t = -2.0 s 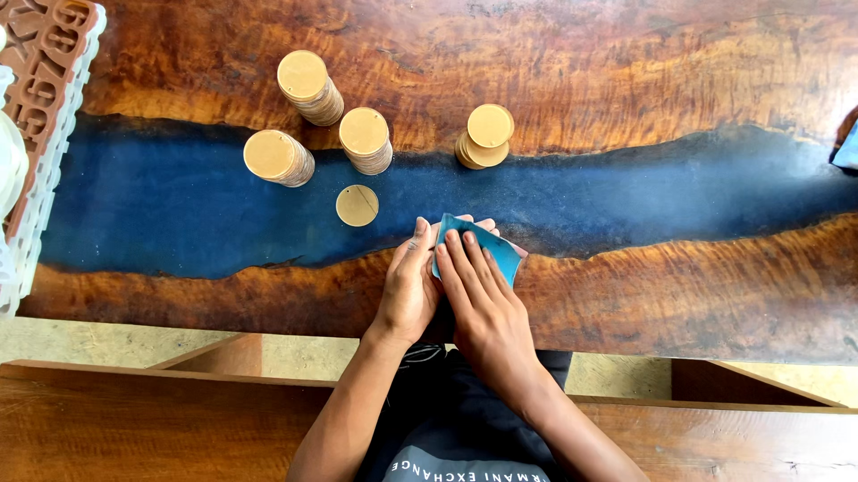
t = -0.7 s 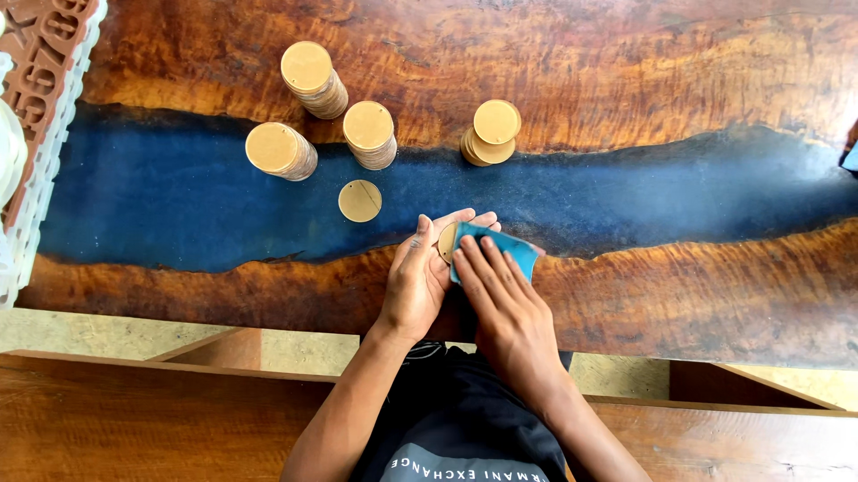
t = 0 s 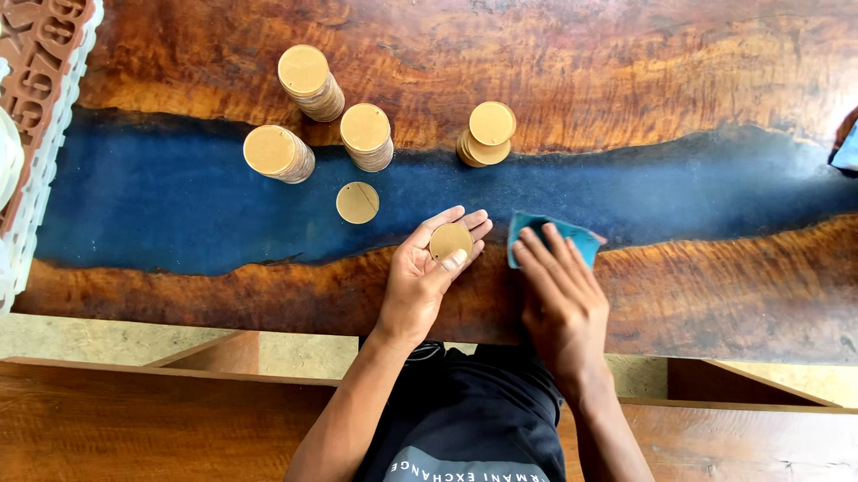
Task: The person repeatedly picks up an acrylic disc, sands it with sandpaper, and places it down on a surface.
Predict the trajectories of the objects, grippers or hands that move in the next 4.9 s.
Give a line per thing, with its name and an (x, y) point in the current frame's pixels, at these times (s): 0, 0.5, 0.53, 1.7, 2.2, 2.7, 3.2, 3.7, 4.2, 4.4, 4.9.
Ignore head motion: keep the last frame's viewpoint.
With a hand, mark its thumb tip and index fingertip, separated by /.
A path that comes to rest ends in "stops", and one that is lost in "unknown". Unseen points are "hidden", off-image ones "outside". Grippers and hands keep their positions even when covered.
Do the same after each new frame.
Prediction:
blue sandpaper piece: (552, 242) (577, 228) stops
tan acrylic disc: (450, 242) (453, 249) (452, 249) (361, 204) stops
tan acrylic disc: (492, 123) (492, 123) (492, 123) (492, 123) (492, 123) (492, 123) (492, 129) (491, 136) stops
left hand: (467, 253)/(464, 207) (478, 252)/(474, 219) (474, 248)/(473, 222) (374, 200)/(348, 172) (480, 196)/(478, 163) (517, 167)/(524, 115) (488, 165)/(499, 150) (488, 168)/(496, 131) (483, 168)/(501, 137) (489, 166)/(501, 125) (489, 152)/(493, 122)
right hand: (535, 270)/(512, 245) (563, 266)/(539, 230) (563, 266)/(539, 230) (565, 265)/(541, 231) stops

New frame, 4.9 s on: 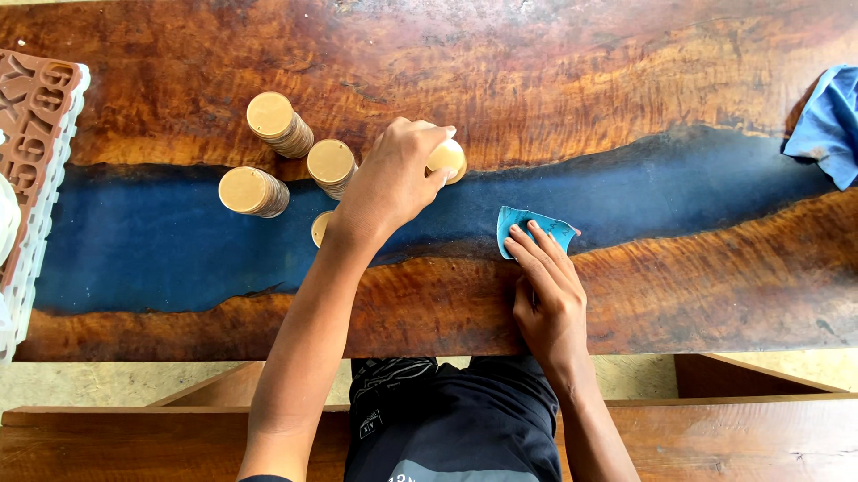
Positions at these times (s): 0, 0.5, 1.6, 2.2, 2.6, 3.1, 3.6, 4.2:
blue sandpaper piece: (535, 233) (534, 233) (531, 235) (529, 240) (480, 257) (470, 255) (476, 249) (478, 255)
tan acrylic disc: (444, 158) (445, 156) (457, 180) (455, 247) (440, 268) (444, 269) (434, 262) (437, 267)
left hand: (447, 171)/(447, 144) (447, 168)/(439, 144) (442, 181)/(434, 203) (448, 250)/(467, 230) (442, 270)/(446, 245) (449, 268)/(448, 248) (426, 264)/(439, 233) (435, 270)/(445, 245)
right hand: (530, 269)/(503, 242) (531, 269)/(504, 242) (531, 268)/(503, 242) (524, 273)/(513, 248) (483, 288)/(462, 268) (469, 279)/(464, 261) (459, 277)/(437, 244) (461, 282)/(447, 238)

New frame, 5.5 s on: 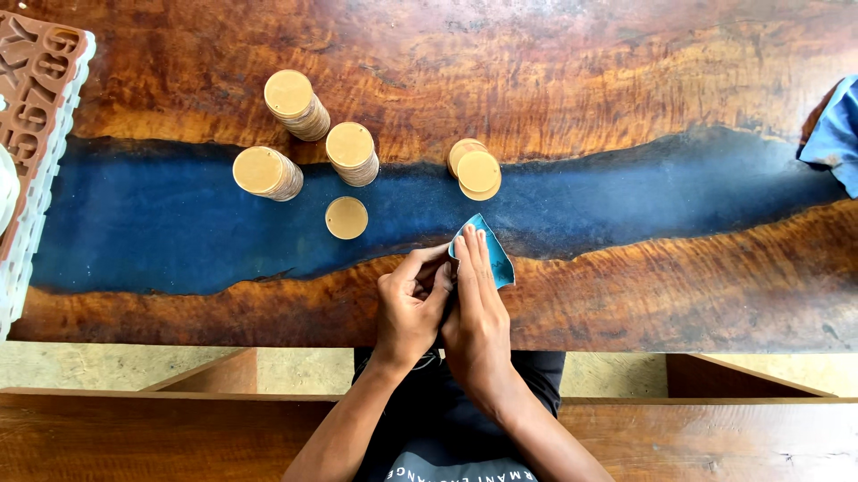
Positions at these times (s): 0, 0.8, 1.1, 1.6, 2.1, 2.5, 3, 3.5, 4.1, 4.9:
blue sandpaper piece: (484, 250) (474, 249) (484, 240) (457, 258) (486, 235) (488, 232) (475, 245) (470, 240) (464, 243) (466, 235)
left hand: (451, 264)/(461, 244) (443, 265)/(436, 269) (447, 267)/(439, 275) (431, 265)/(421, 283) (434, 256)/(416, 225) (454, 262)/(444, 255) (447, 263)/(442, 267) (442, 261)/(426, 278) (438, 256)/(430, 250) (436, 253)/(430, 264)
right hand: (462, 278)/(457, 241) (462, 289)/(431, 250) (471, 272)/(456, 235) (444, 294)/(417, 261) (472, 263)/(462, 228) (476, 261)/(458, 226) (460, 281)/(436, 248) (465, 278)/(441, 241) (454, 275)/(431, 244) (455, 275)/(431, 238)

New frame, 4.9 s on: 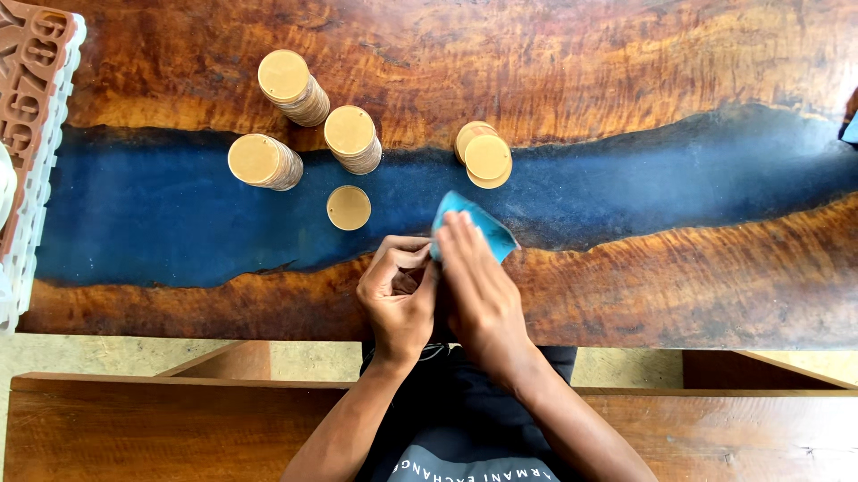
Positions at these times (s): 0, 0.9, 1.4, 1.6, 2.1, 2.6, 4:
blue sandpaper piece: (473, 229) (465, 247) (484, 224) (469, 236) (493, 223) (517, 216) (512, 215)
left hand: (441, 247)/(435, 260) (448, 252)/(440, 249) (453, 255)/(431, 273) (446, 257)/(427, 275) (460, 257)/(440, 276) (453, 255)/(440, 243) (455, 258)/(432, 254)
right hand: (462, 272)/(435, 232) (457, 279)/(430, 248) (468, 259)/(454, 227) (461, 276)/(428, 241) (477, 256)/(461, 224) (503, 246)/(488, 206) (504, 247)/(482, 213)

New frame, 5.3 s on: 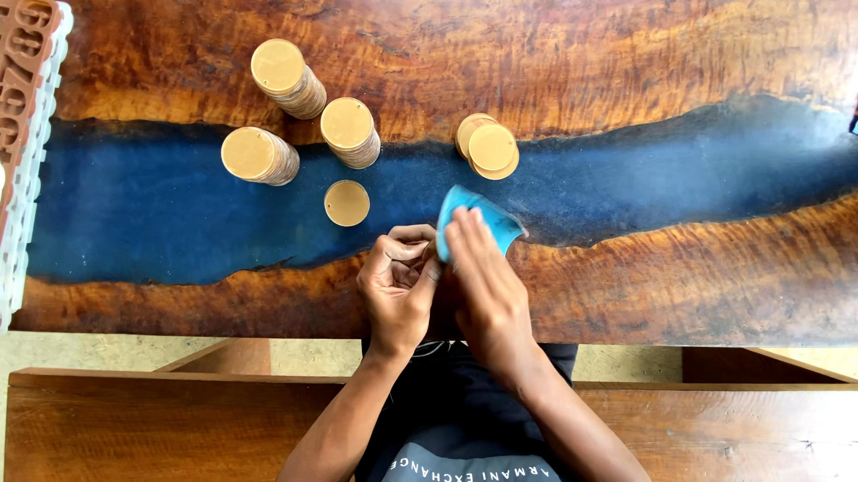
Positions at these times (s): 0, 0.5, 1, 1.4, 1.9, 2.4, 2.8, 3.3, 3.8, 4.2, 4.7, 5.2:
blue sandpaper piece: (479, 225) (476, 233) (470, 245) (478, 213) (515, 205) (499, 231) (491, 240) (496, 241) (502, 235) (475, 264) (576, 223) (579, 219)
tan acrylic disc: hidden hidden hidden (440, 252) (452, 250) (447, 239) (449, 232) (449, 233) (454, 231) (448, 228) (456, 256) (350, 214)
left hand: (445, 247)/(427, 254) (444, 245)/(424, 241) (437, 247)/(427, 231) (447, 247)/(431, 237) (446, 256)/(430, 242) (435, 247)/(437, 213) (409, 239)/(440, 210) (399, 239)/(443, 210) (403, 239)/(443, 208) (393, 241)/(430, 208) (452, 252)/(443, 227) (336, 215)/(331, 191)
right hand: (470, 263)/(445, 229) (474, 273)/(440, 235) (453, 280)/(432, 248) (468, 255)/(449, 213) (508, 242)/(485, 206) (494, 268)/(459, 235) (482, 276)/(448, 242) (497, 283)/(453, 242) (505, 280)/(462, 236) (476, 295)/(429, 269) (558, 256)/(537, 225) (569, 253)/(543, 221)

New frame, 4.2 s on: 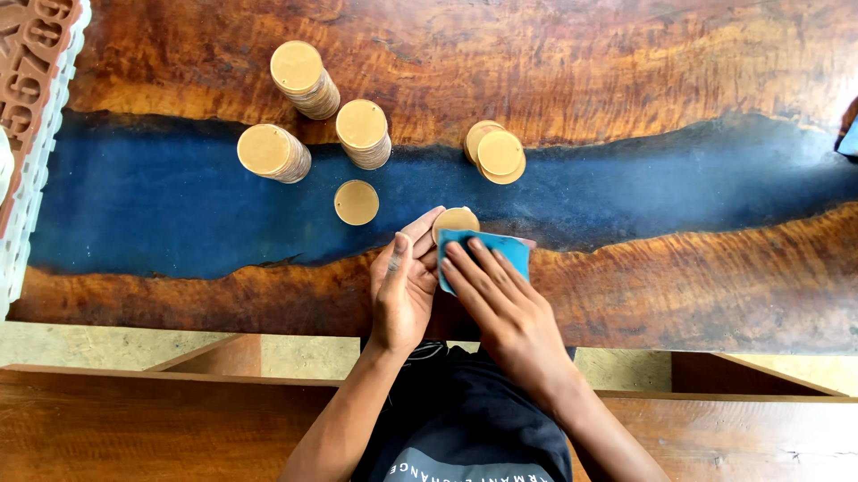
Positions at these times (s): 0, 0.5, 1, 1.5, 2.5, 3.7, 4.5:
blue sandpaper piece: (484, 261) (581, 224) (584, 221) (584, 220) (593, 223) (590, 219) (537, 216)
tan acrylic disc: (456, 228) (463, 255) (361, 210) (360, 201) stops
tan acrylic disc: (499, 153) (499, 153) (499, 153) (499, 153) hidden (474, 222) (479, 248)
left hand: (403, 238)/(438, 208) (459, 250)/(451, 227) (347, 211)/(344, 186) (379, 202)/(355, 176) (516, 162)/(522, 133) (478, 195)/(491, 186) (482, 253)/(488, 233)
right hand: (483, 291)/(438, 265) (563, 256)/(544, 226) (573, 254)/(549, 222) (572, 253)/(551, 224) (581, 257)/(560, 225) (581, 254)/(562, 223) (522, 251)/(501, 219)

